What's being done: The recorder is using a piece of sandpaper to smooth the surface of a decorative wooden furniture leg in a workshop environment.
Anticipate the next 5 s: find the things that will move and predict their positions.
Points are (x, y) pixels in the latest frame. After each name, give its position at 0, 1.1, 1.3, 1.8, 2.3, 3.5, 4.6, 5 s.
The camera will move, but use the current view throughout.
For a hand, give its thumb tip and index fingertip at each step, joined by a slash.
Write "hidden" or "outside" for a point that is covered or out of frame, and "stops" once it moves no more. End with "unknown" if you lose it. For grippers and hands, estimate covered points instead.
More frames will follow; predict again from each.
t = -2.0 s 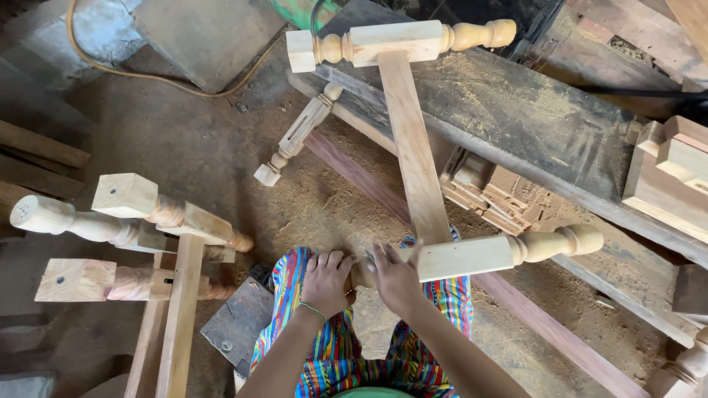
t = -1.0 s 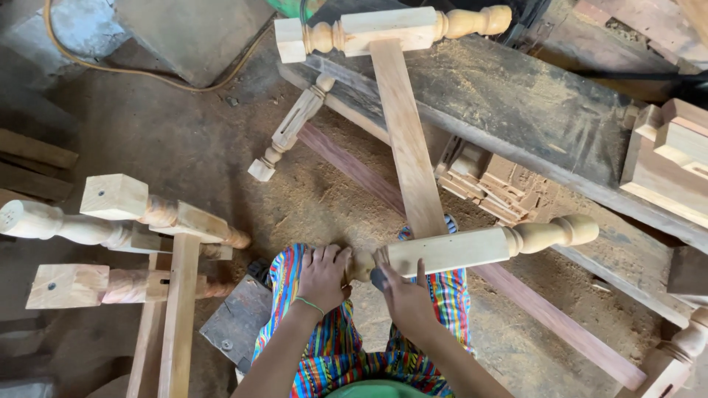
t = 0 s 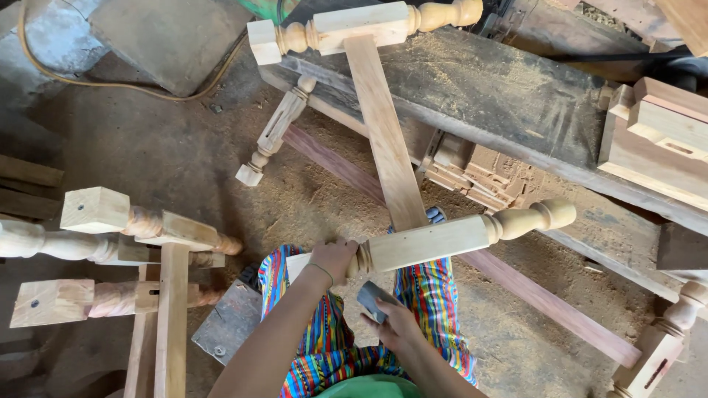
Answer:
dark grey piece of sandpaper: (374, 300) (360, 284) (358, 283) (360, 283) (359, 291) hidden (343, 242) (338, 236)
left hand: (339, 282)/(349, 250) (343, 265)/(350, 244) (342, 272)/(349, 240) (352, 281)/(350, 241) (356, 251)/(351, 260) (349, 247)/(356, 248) (359, 235)/(356, 238) (353, 222)/(352, 225)
right hand: (379, 301)/(380, 290) (360, 299)/(354, 282) (351, 293)/(349, 276) (354, 282)/(355, 276) (359, 290)/(362, 277) (365, 282)/(366, 278) (415, 206)/(422, 209) (416, 205)/(423, 206)

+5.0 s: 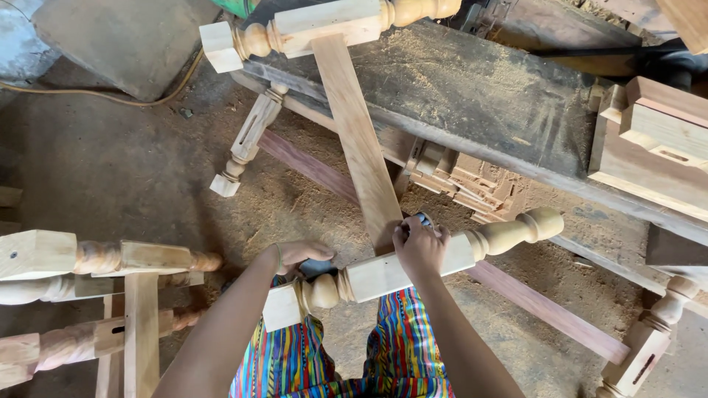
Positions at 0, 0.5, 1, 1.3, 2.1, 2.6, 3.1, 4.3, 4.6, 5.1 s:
dark grey piece of sandpaper: (316, 268) (321, 271) (328, 270) (336, 266) hidden hidden hidden hidden hidden hidden
left hand: (331, 252)/(331, 251) (342, 264)/(333, 267) (332, 260)/(331, 269) (337, 269)/(333, 266) (345, 257)/(337, 267) (331, 267)/(319, 287) (345, 256)/(334, 266) (336, 271)/(326, 282) (336, 291)/(330, 270) (352, 246)/(334, 269)

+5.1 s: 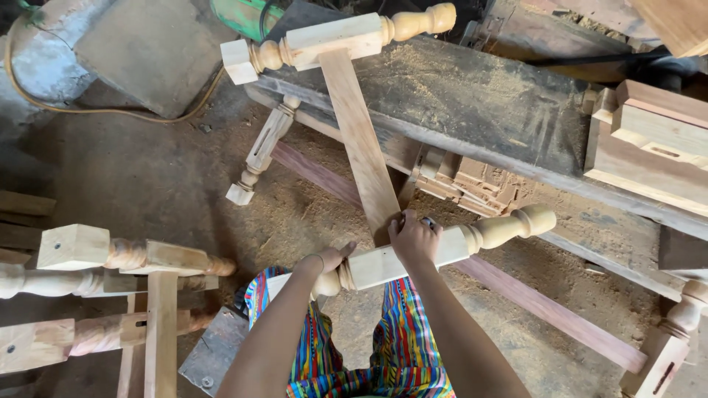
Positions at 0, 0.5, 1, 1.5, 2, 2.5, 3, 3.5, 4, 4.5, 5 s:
left hand: (356, 239)/(340, 264) (338, 273)/(333, 271) (342, 266)/(333, 253) (339, 296)/(336, 270) (333, 279)/(331, 263) (333, 284)/(331, 258) (347, 306)/(334, 268) (345, 286)/(334, 257) (344, 276)/(333, 274) (338, 295)/(338, 270) (338, 270)/(328, 257)

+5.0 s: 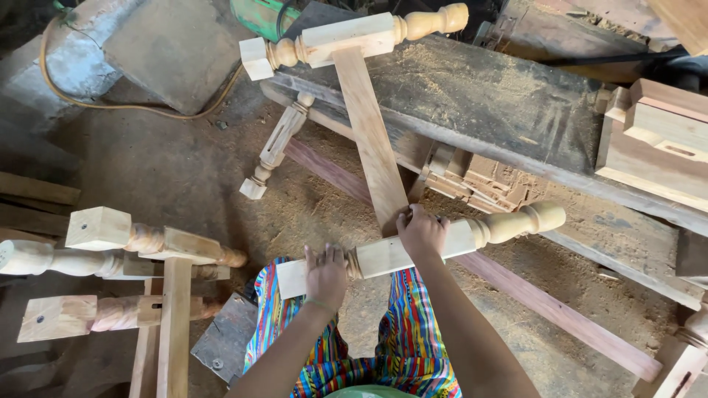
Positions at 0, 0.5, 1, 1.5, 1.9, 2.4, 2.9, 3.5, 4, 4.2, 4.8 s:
dark grey piece of sandpaper: hidden hidden hidden (361, 295) (394, 279) (409, 283) (360, 250) hidden hidden hidden hidden
left hand: (346, 261)/(337, 248) (345, 250)/(336, 261) (333, 321)/(354, 299) (354, 300)/(352, 290) (346, 288)/(341, 253) (353, 289)/(343, 272) (335, 287)/(328, 261) (340, 283)/(331, 261) (330, 268)/(332, 261) (338, 276)/(332, 264) (338, 274)/(333, 265)
right hand: (403, 216)/(412, 212) (406, 214)/(415, 214) (406, 215)/(416, 213) (369, 311)/(367, 287) (406, 290)/(408, 284) (400, 284)/(407, 281) (352, 271)/(352, 267) (344, 259)/(347, 254) (343, 249)/(340, 238) (346, 264)/(338, 244) (347, 263)/(343, 244)

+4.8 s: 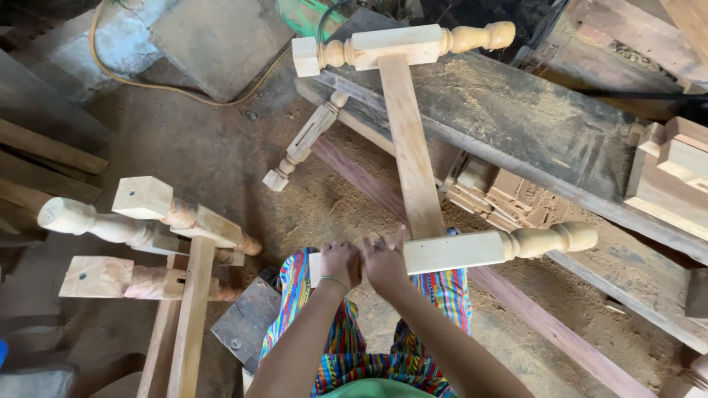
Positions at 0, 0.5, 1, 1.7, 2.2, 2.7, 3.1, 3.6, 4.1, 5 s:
dark grey piece of sandpaper: hidden (377, 302) (379, 285) hidden hidden hidden hidden hidden (394, 292) (468, 244)
left hand: (356, 267)/(352, 257) (360, 279)/(373, 247) (366, 283)/(377, 237) (393, 279)/(388, 231) (399, 285)/(390, 230) (396, 289)/(387, 238) (395, 288)/(390, 247) (392, 253)/(387, 219) (393, 252)/(390, 222) (384, 255)/(378, 227)
right hand: (370, 256)/(367, 237) (387, 309)/(379, 293) (394, 278)/(381, 274) (391, 270)/(385, 253) (381, 292)/(387, 279) (395, 266)/(385, 252) (393, 276)/(383, 259) (390, 278)/(389, 266) (406, 292)/(398, 284) (486, 258)/(475, 242)

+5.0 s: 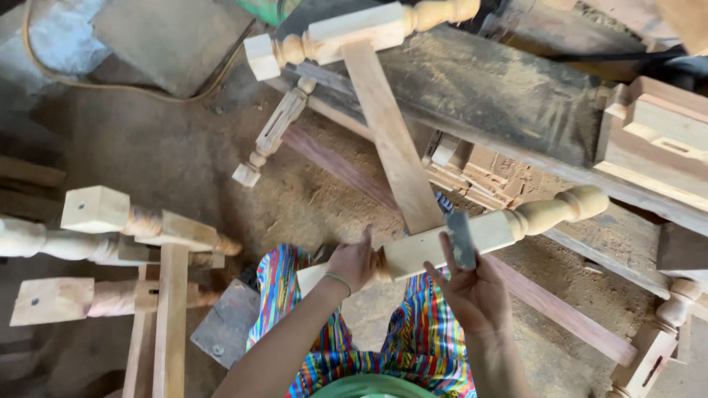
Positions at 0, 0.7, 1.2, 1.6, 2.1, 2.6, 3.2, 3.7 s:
dark grey piece of sandpaper: (460, 240) (404, 312) (383, 306) (372, 289) (373, 290) (370, 292) (373, 290) (367, 291)
left hand: (374, 255)/(366, 225) (374, 275)/(369, 260) (359, 284)/(354, 270) (351, 286)/(348, 254) (352, 285)/(349, 256) (355, 289)/(351, 255) (368, 289)/(368, 250) (372, 290)/(361, 252)
right hand: (479, 254)/(467, 237) (425, 314)/(404, 312) (397, 310)/(389, 305) (370, 299)/(367, 286) (365, 304)/(362, 278) (369, 310)/(367, 279) (370, 298)/(367, 291) (369, 285)/(363, 278)

